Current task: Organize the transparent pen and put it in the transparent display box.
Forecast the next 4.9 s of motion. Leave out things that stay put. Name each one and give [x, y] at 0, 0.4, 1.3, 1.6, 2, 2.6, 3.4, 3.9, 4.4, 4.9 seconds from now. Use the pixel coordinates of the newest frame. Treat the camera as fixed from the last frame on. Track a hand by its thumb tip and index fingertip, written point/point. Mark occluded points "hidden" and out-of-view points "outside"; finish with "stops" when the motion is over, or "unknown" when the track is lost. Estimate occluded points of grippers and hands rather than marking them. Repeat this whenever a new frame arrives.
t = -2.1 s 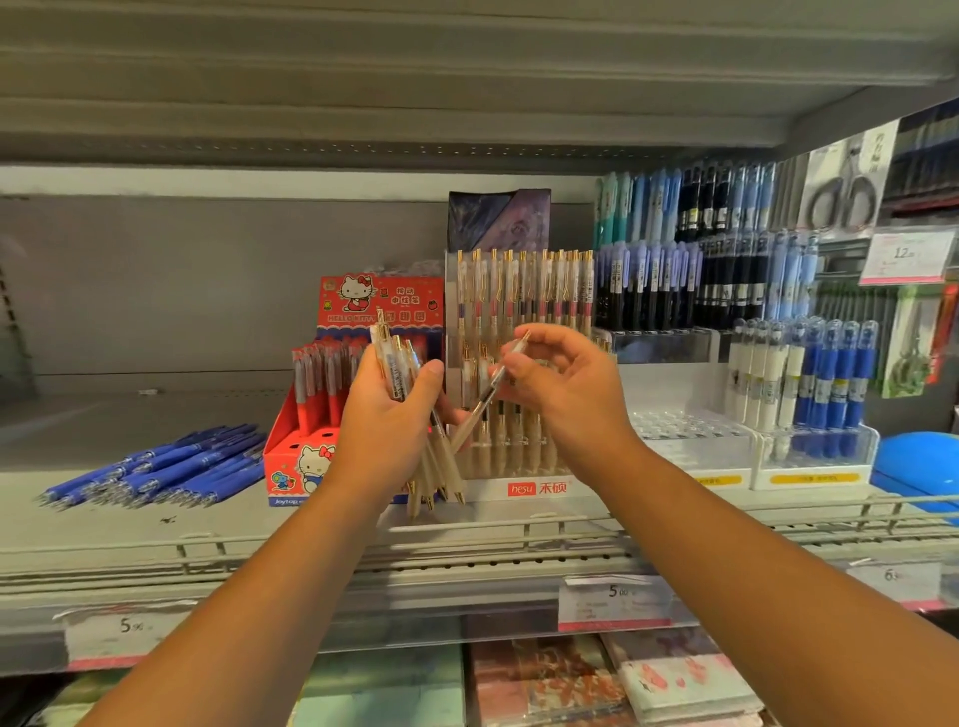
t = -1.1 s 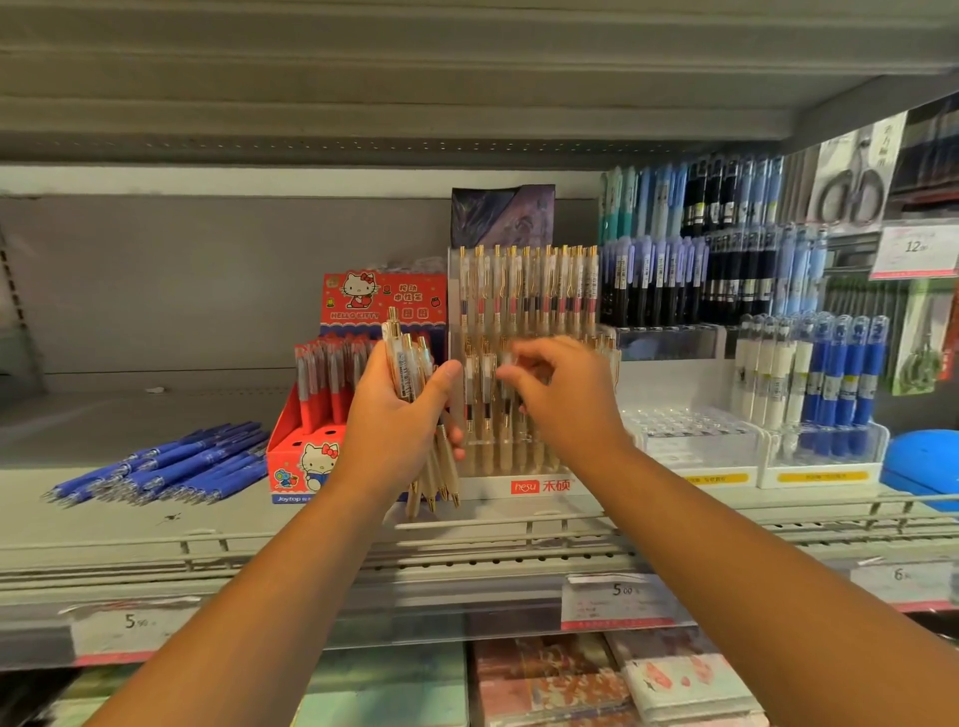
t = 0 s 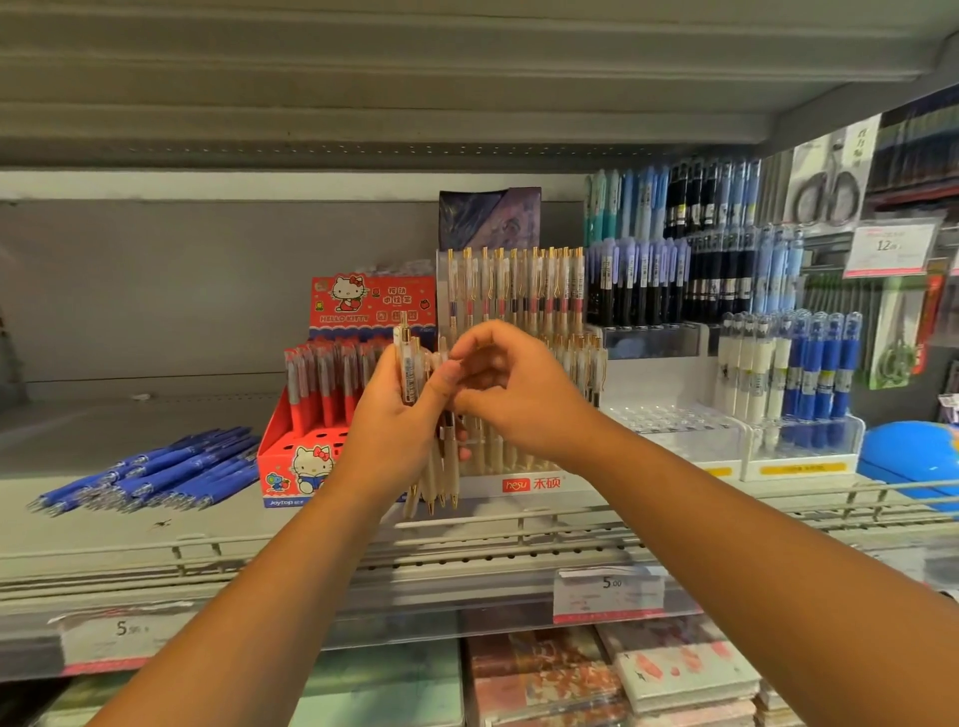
bunch of transparent pens: [424, 420] [412, 416] stops
transparent pen: hidden [464, 399] [512, 408] [513, 409] [513, 411] hidden hidden hidden hidden hidden
transparent pen: hidden hidden hidden hidden hidden hidden [526, 368] [546, 380] [531, 404] [530, 407]
left hand: [453, 353]/[454, 347] [432, 358]/[436, 365] [426, 346]/[429, 345] [425, 347]/[430, 348] [439, 351]/[432, 346] [430, 346]/[432, 331] [445, 358]/[433, 348] [430, 357]/[439, 375] [430, 356]/[440, 368] [426, 353]/[436, 359]
right hand: [451, 399]/[452, 360] [463, 376]/[470, 344] [502, 372]/[518, 348] [502, 380]/[522, 359] [509, 378]/[518, 362] [433, 389]/[421, 347] [533, 327]/[547, 298] [535, 339]/[557, 301] [506, 373]/[535, 351] [506, 369]/[535, 351]

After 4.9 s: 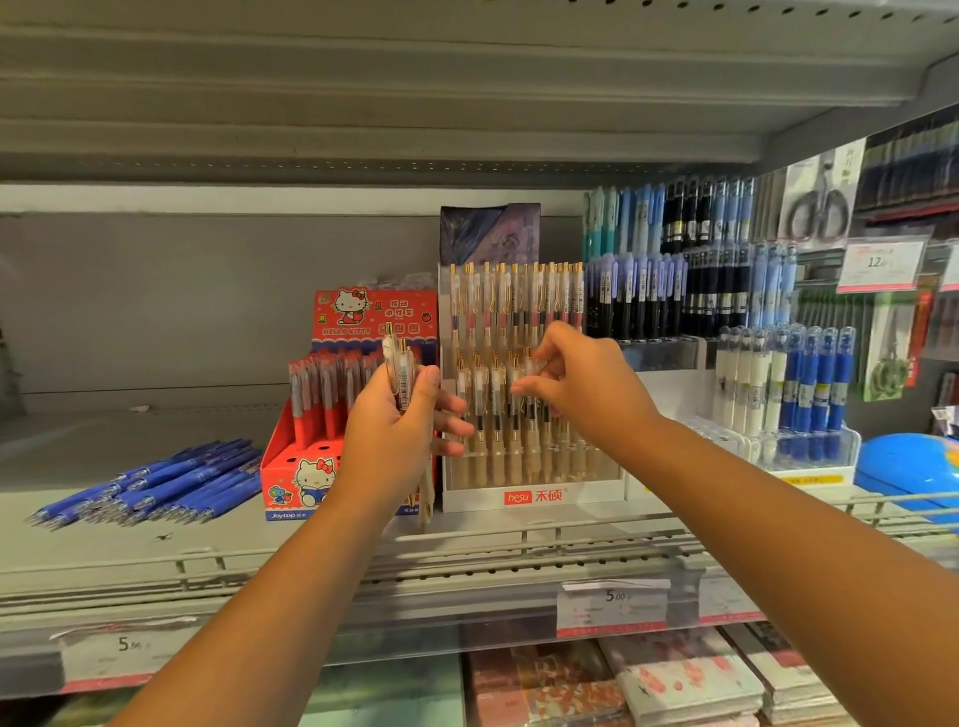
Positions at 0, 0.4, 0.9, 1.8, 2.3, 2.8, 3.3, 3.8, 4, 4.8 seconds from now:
bunch of transparent pens: [411, 424] [411, 425] [410, 426] [407, 416] [413, 420] [431, 417] [476, 415] [497, 417] [499, 420] [498, 429]
transparent pen: hidden hidden hidden [501, 406] [568, 379] [551, 414] hidden hidden hidden hidden
transparent pen: hidden hidden hidden hidden hidden hidden hidden [561, 395] [594, 373] [570, 417]
left hand: [430, 366]/[440, 372] [430, 366]/[441, 373] [426, 361]/[443, 366] [426, 362]/[440, 370] [431, 412]/[437, 385] [449, 388]/[462, 377] [492, 381]/[496, 367] [512, 388]/[531, 388] [515, 399]/[532, 394] [517, 411]/[528, 396]
right hand: [508, 382]/[537, 364] [525, 374]/[542, 368] [434, 423]/[433, 377] [514, 350]/[516, 336] [581, 323]/[586, 308] [543, 375]/[547, 366] [517, 353]/[509, 335] [571, 338]/[573, 333] [595, 312]/[607, 302] [567, 366]/[570, 364]

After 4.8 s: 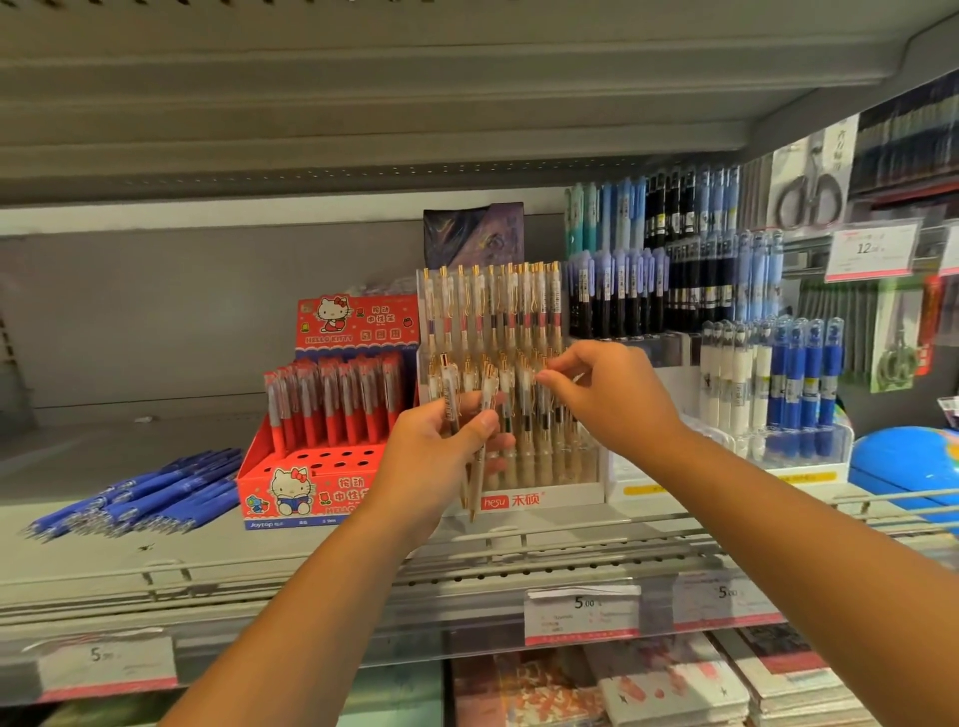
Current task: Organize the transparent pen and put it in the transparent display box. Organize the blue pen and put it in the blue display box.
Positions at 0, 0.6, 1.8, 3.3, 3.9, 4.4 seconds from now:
transparent pen: [482, 438] [488, 441] [561, 413] hidden hidden hidden
transparent pen: hidden hidden [483, 417] [605, 372] [577, 414] [579, 417]
left hand: [486, 415]/[497, 400] [493, 411]/[510, 400] [483, 402]/[484, 391] [548, 420]/[531, 329] [547, 421]/[530, 338] [519, 399]/[512, 334]
right hand: [538, 368]/[544, 365] [494, 389]/[496, 371] [558, 364]/[551, 351] [612, 319]/[622, 310] [572, 386]/[582, 371] [589, 365]/[590, 334]

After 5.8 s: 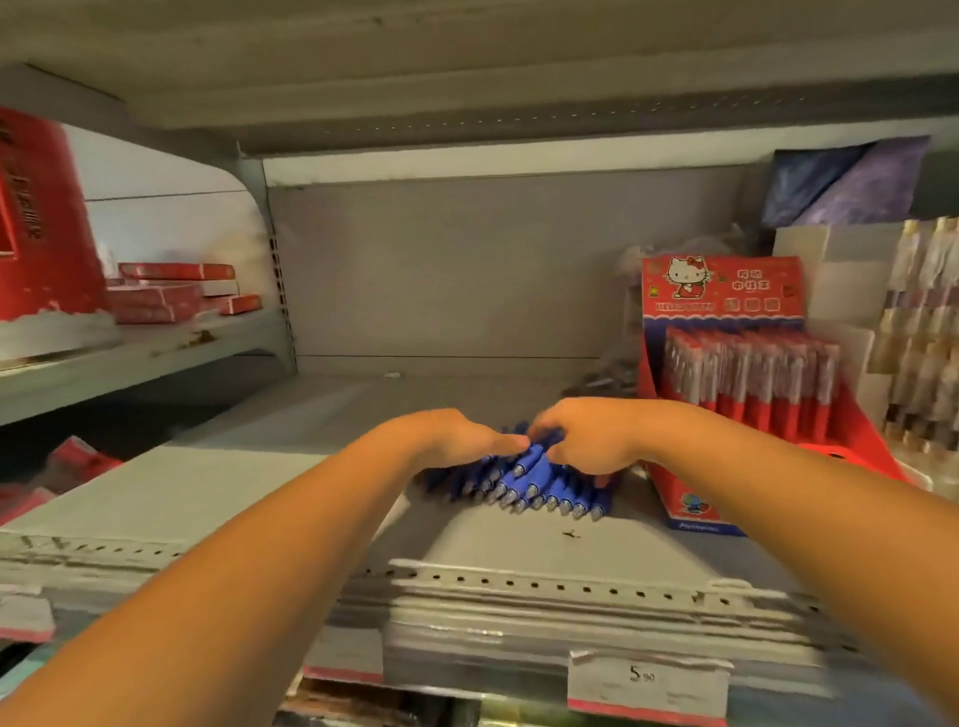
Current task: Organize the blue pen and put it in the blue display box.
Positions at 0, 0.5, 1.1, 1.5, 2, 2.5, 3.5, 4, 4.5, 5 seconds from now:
bunch of blue pens: [491, 472] [485, 453] [464, 439] [471, 446] [457, 422] [468, 318] hidden outside outside outside
blue pen: hidden hidden hidden [570, 482] [563, 455] [605, 335] outside outside outside outside
left hand: [528, 442]/[475, 466] [546, 456]/[495, 459] [520, 462]/[489, 456] [519, 468]/[506, 472] [484, 448]/[479, 439] [545, 348]/[544, 320] outside outside outside outside
right hand: [554, 446]/[526, 443] [542, 433]/[528, 439] [541, 449]/[537, 452] [549, 436]/[549, 445] [553, 406]/[533, 406] [590, 304]/[608, 271] outside outside outside outside

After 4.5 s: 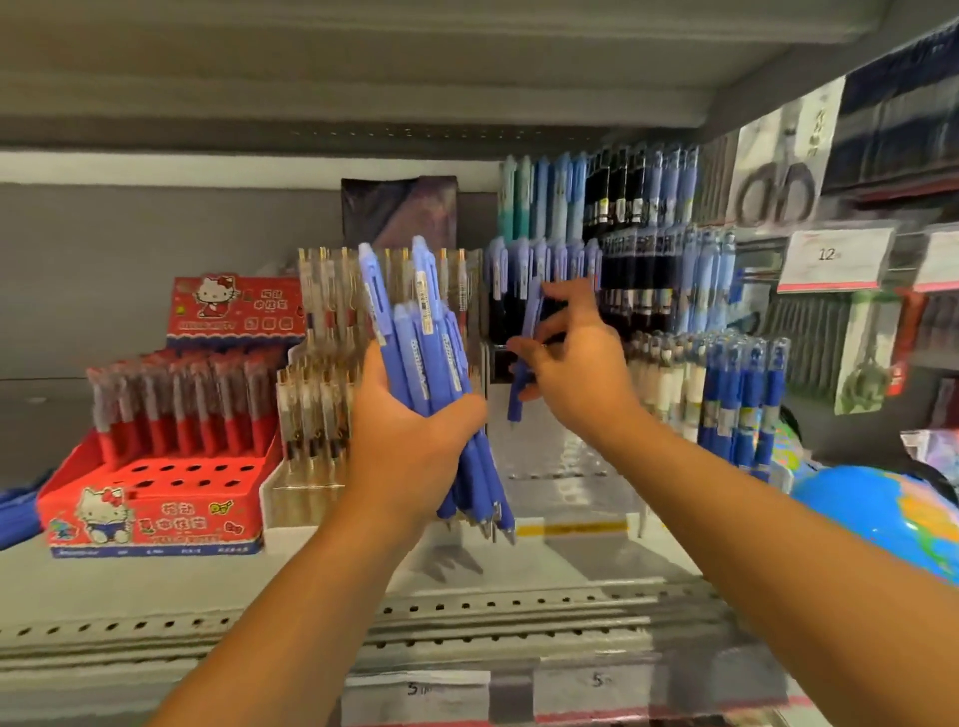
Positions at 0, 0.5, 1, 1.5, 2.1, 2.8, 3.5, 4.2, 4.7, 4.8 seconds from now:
bunch of blue pens: [435, 390] [452, 418] [447, 420] [458, 422] [439, 409] [442, 415] [466, 423] [448, 410] stops
blue pen: [524, 352] [504, 400] stops
blue pen: hidden hidden hidden hidden [535, 365] [513, 410] stops
blue pen: hidden hidden hidden hidden hidden hidden hidden [541, 381] [535, 405] [534, 406]
left hand: [482, 396]/[448, 347] [496, 425]/[467, 357] [508, 415]/[463, 336] [509, 405]/[467, 343] [488, 407]/[449, 351] [496, 415]/[463, 350] [515, 426]/[477, 347] [494, 415]/[459, 342] [502, 430]/[479, 363] [503, 427]/[476, 366]
right hand: [517, 338]/[537, 289] [492, 395]/[515, 358] [503, 361]/[498, 351] [493, 393]/[486, 376] [544, 339]/[555, 296] [530, 358]/[535, 337] [499, 402]/[485, 414] [549, 338]/[563, 312] [538, 373]/[553, 352] [541, 365]/[561, 334]

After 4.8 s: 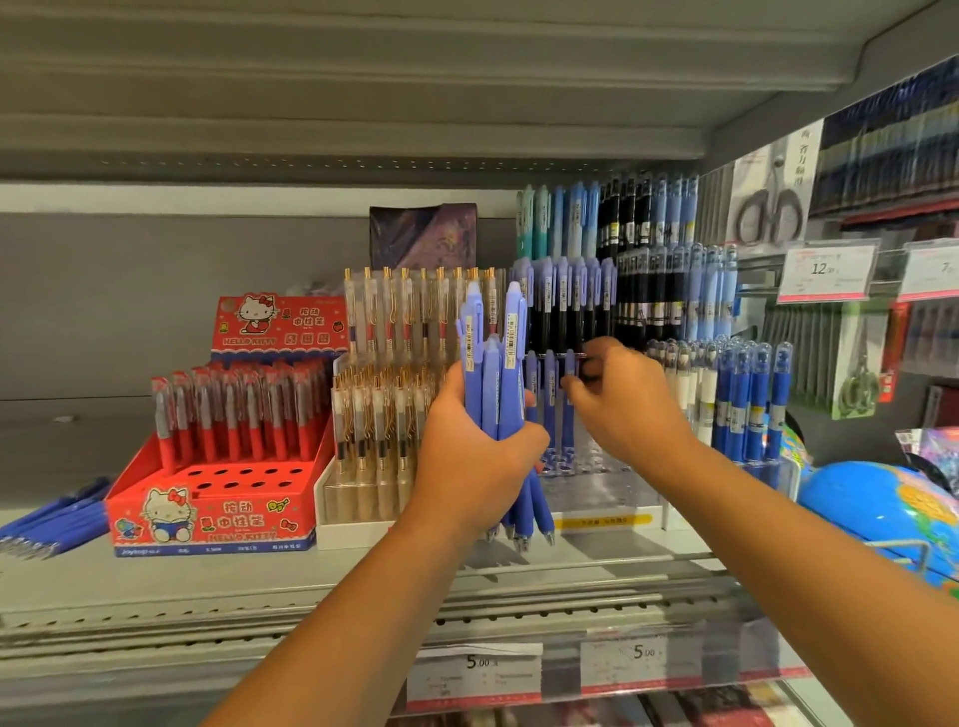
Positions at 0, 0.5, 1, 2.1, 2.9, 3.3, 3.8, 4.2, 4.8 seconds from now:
bunch of blue pens: [499, 412] [497, 418] [484, 411] [480, 406] [491, 414] [485, 409] [489, 415] [488, 416] [502, 418]
blue pen: hidden hidden [535, 412] [585, 402] [587, 405] [589, 407] [589, 407] [589, 407] hidden
blue pen: hidden hidden hidden hidden hidden [567, 388] [606, 386] [603, 402] hidden
left hand: [543, 423]/[519, 368] [541, 423]/[516, 365] [528, 414]/[502, 372] [520, 414]/[495, 363] [548, 407]/[515, 363] [544, 393]/[492, 356] [533, 401]/[498, 363] [528, 402]/[503, 368] [543, 407]/[521, 366]
right hand: [567, 372]/[582, 344] [518, 396]/[502, 376] [544, 379]/[541, 373] [603, 381]/[592, 372] [514, 384]/[504, 358] [578, 335]/[581, 311] [607, 349]/[608, 320] [621, 377]/[614, 368] [544, 388]/[533, 386]

